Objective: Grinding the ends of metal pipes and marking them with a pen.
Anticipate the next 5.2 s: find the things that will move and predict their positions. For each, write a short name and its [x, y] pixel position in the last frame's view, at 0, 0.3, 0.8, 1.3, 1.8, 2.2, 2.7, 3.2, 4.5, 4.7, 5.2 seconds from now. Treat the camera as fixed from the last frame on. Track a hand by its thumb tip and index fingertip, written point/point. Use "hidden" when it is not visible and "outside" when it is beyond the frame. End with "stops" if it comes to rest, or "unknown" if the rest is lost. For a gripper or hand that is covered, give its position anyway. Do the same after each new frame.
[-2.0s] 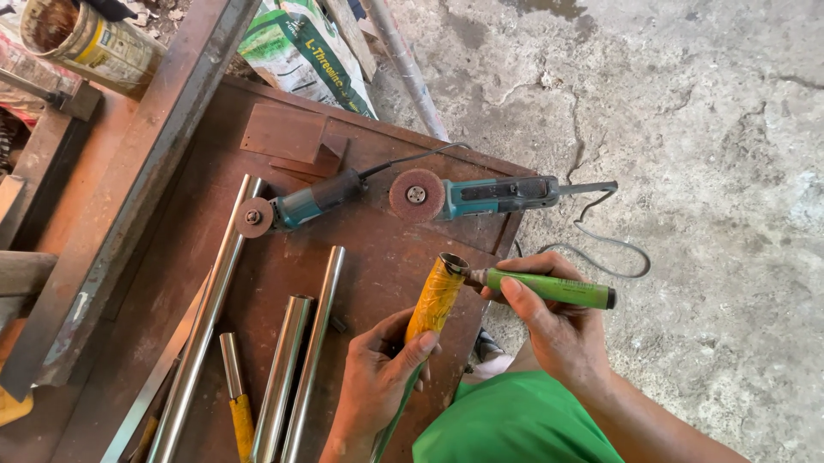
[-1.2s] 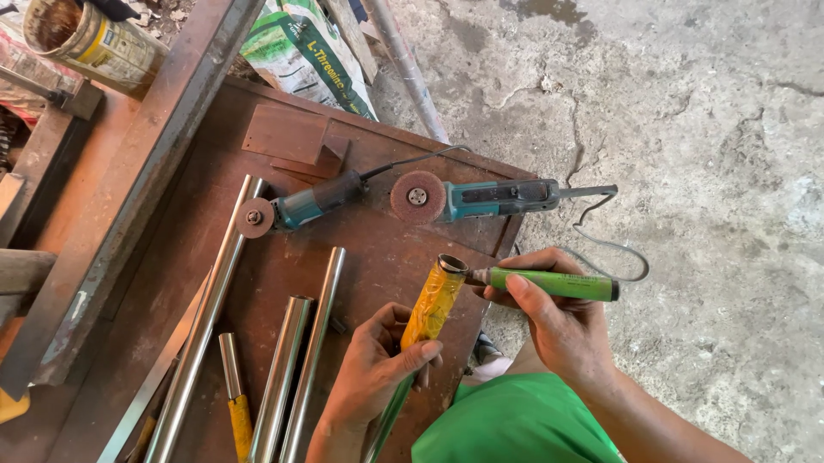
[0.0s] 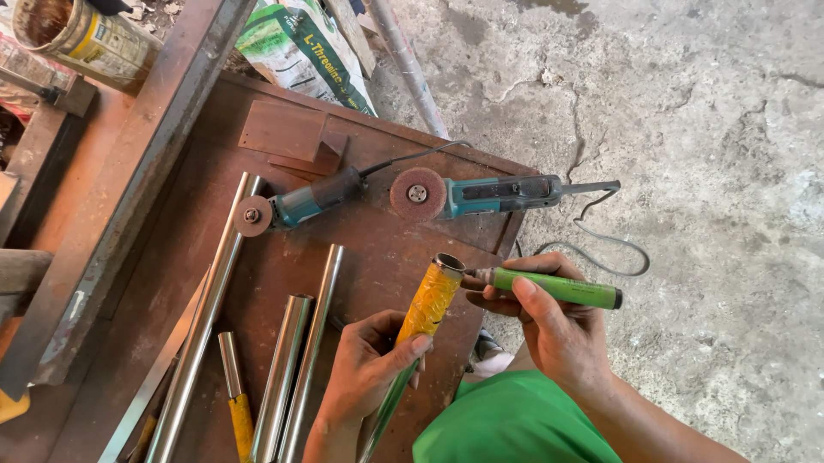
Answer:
green marker pen: [547, 287] [540, 292] [523, 293] [526, 296] [544, 284] [543, 292] [537, 297] [536, 299] [534, 281] [537, 284] [526, 286]
left hand: [425, 342]/[428, 331] [433, 340]/[414, 323] [433, 334]/[398, 321] [434, 331]/[398, 321] [434, 347]/[413, 326] [431, 348]/[424, 326] [425, 338]/[429, 328] [415, 333]/[428, 331] [405, 324]/[424, 324] [398, 319]/[420, 324] [412, 328]/[425, 324]
right hand: [523, 286]/[512, 271] [508, 292]/[501, 271] [484, 301]/[481, 274] [487, 300]/[484, 278] [510, 285]/[505, 271] [510, 295]/[503, 276] [500, 300]/[496, 278] [499, 303]/[498, 283] [506, 287]/[500, 269] [510, 284]/[502, 267] [495, 291]/[488, 273]

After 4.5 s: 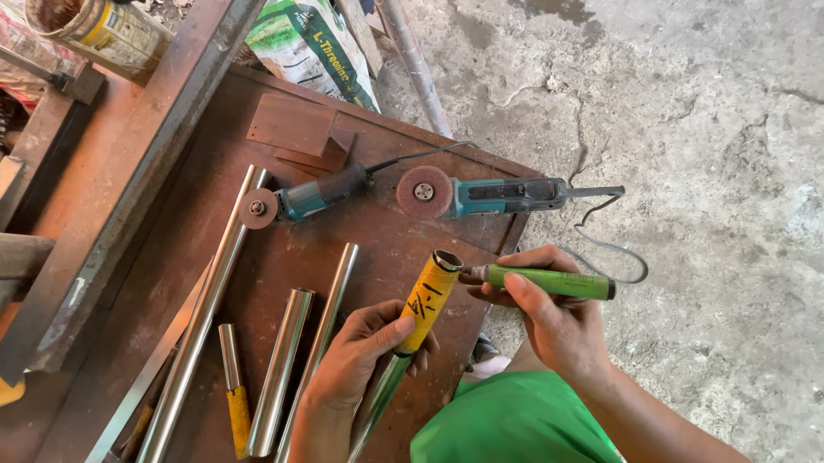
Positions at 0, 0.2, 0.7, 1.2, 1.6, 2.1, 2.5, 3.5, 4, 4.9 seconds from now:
long steel pipe with yellow tape label: [402, 354] [399, 354] [401, 352] [396, 355] [399, 355] [398, 356] [397, 356] [392, 355] [383, 334] [319, 437]
green marker pen: [539, 280] [542, 283] [532, 285] [542, 285] [529, 296] [519, 296] [526, 299] [539, 296] [489, 276] [509, 265]
left hand: [409, 321]/[427, 322] [402, 316]/[423, 321] [415, 325]/[427, 322] [411, 333]/[419, 316] [410, 326]/[425, 321] [421, 331]/[415, 320] [415, 329]/[417, 324] [410, 325]/[422, 319] [432, 327]/[411, 326] [403, 351]/[378, 339]
right hand: [512, 285]/[505, 267] [515, 283]/[508, 266] [500, 289]/[494, 272] [514, 287]/[508, 272] [490, 302]/[488, 279] [477, 303]/[477, 280] [484, 304]/[482, 282] [498, 300]/[498, 277] [451, 298]/[449, 263] [472, 267]/[468, 253]

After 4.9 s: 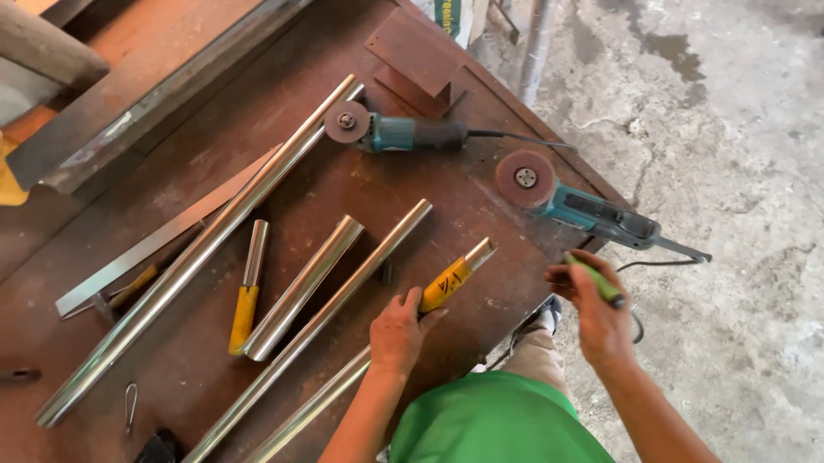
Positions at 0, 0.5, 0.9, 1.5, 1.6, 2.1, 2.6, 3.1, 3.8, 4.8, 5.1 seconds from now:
long steel pipe with yellow tape label: [366, 360] [330, 381] [330, 381] [330, 381] [330, 381] [330, 381] [330, 381] [330, 381] [333, 373] [436, 345] [450, 341]
green marker pen: [596, 280] [538, 277] [506, 280] [508, 284] [481, 271] [398, 261] stops
small black marker cap: [388, 273] [396, 269] [433, 283] [463, 304] [447, 290] [379, 282] stops
teal angle grinder with thick brown polishing wheel: [575, 207] [575, 207] [575, 207] [575, 207] [575, 207] [566, 211] [556, 218] [415, 183] [378, 177] stops
left hand: [441, 314]/[422, 292] [412, 270]/[390, 270] [442, 289]/[434, 273] [453, 309]/[455, 293] [441, 303]/[439, 290] [416, 309]/[395, 308] [473, 355]/[458, 357] [435, 362]/[425, 358] [397, 370]/[381, 347] [456, 348]/[443, 322] [484, 343]/[471, 318]
right hand: [574, 266]/[569, 252] [505, 279]/[511, 261] [475, 286]/[477, 276] [479, 286]/[483, 295] [484, 294]/[494, 290] [573, 243]/[584, 205] [566, 248]/[569, 224] [435, 208]/[435, 181] [427, 158]/[437, 140] [535, 142]/[530, 122] [428, 167]/[424, 139]

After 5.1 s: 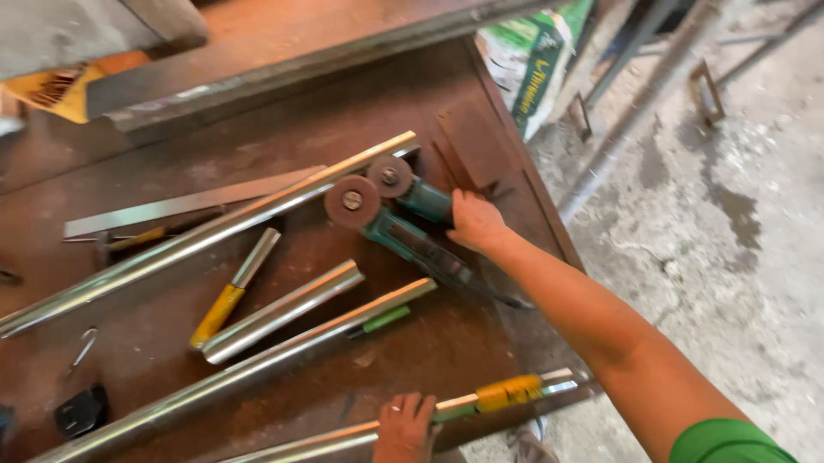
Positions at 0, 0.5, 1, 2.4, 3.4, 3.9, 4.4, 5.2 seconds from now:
long steel pipe with yellow tape label: [402, 422] [395, 405] [443, 402] [443, 402] [496, 372] [442, 381] [450, 374] [452, 376]
teal and black angle grinder with thin disc: [430, 199] [644, 258] outside outside [817, 384] [775, 356] [748, 345] [738, 339]
left hand: [435, 425]/[433, 397] [486, 393]/[485, 368] [727, 460]/[713, 408] outside/[715, 430] [582, 344]/[563, 320] [559, 349]/[537, 333] stops
right hand: [453, 231]/[461, 205] [649, 288]/[668, 248] outside [777, 407]/[774, 401] [758, 399]/[783, 384] [734, 371]/[751, 345] [719, 364]/[732, 337] [713, 359]/[724, 333]

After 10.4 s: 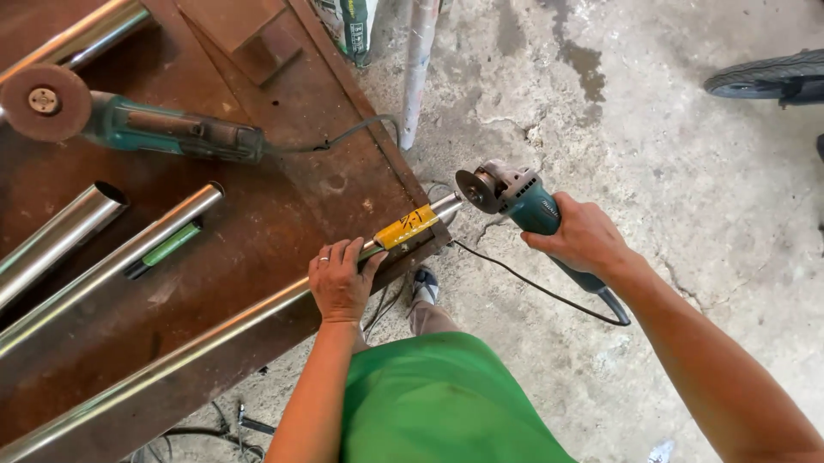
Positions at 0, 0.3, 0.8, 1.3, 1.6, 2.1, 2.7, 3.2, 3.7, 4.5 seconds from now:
long steel pipe with yellow tape label: [234, 327] [231, 325] [232, 324] [233, 324] [235, 321] [235, 322] [253, 320] [264, 316] stops
right hand: [518, 238]/[545, 212] [515, 237]/[540, 212] [514, 237]/[540, 212] [511, 236]/[541, 213] [512, 243]/[544, 220] [508, 243]/[543, 222] [507, 239]/[546, 222] [504, 243]/[538, 225] stops

